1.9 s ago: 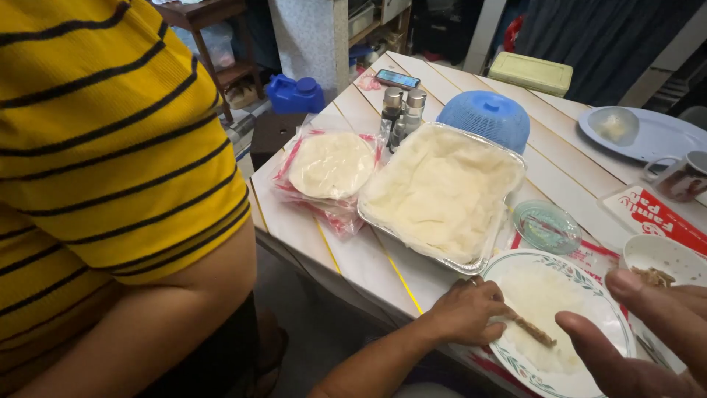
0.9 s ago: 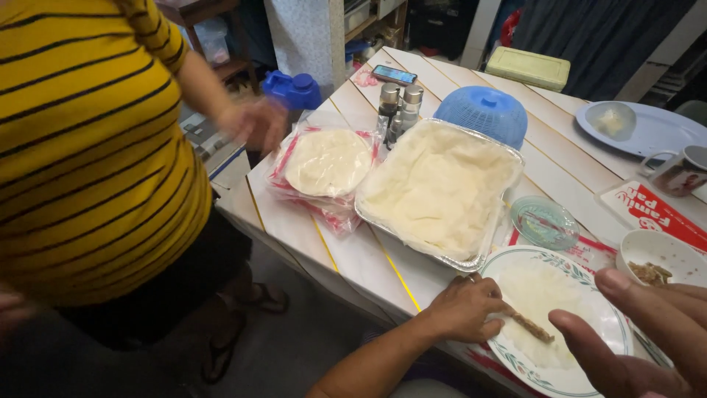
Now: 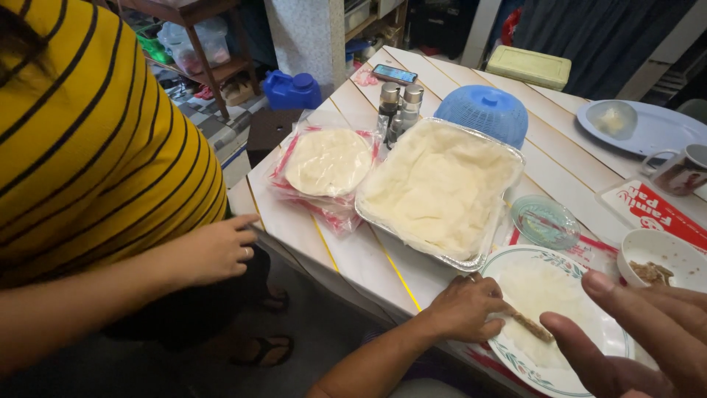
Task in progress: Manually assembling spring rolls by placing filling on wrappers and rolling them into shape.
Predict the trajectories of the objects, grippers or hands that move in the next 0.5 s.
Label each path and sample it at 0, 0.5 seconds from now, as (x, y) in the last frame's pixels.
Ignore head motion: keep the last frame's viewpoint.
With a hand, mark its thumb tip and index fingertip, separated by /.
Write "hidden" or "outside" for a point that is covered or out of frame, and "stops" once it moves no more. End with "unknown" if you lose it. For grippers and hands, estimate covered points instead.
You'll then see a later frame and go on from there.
right hand: (552, 311)/(604, 281) (593, 352)/(587, 290)

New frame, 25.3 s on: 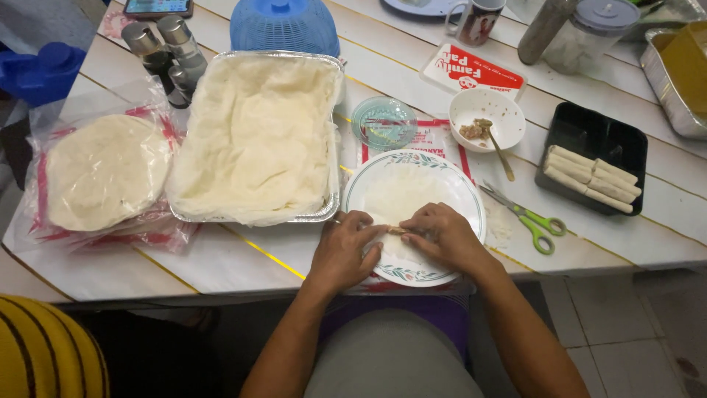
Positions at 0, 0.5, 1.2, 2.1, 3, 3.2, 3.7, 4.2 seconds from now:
right hand: (404, 237)/(402, 225) (394, 232)/(393, 225) (405, 238)/(399, 212) (482, 245)/(484, 225) (521, 249)/(529, 230) (484, 255)/(488, 232) (438, 245)/(436, 228) (414, 235)/(406, 229)

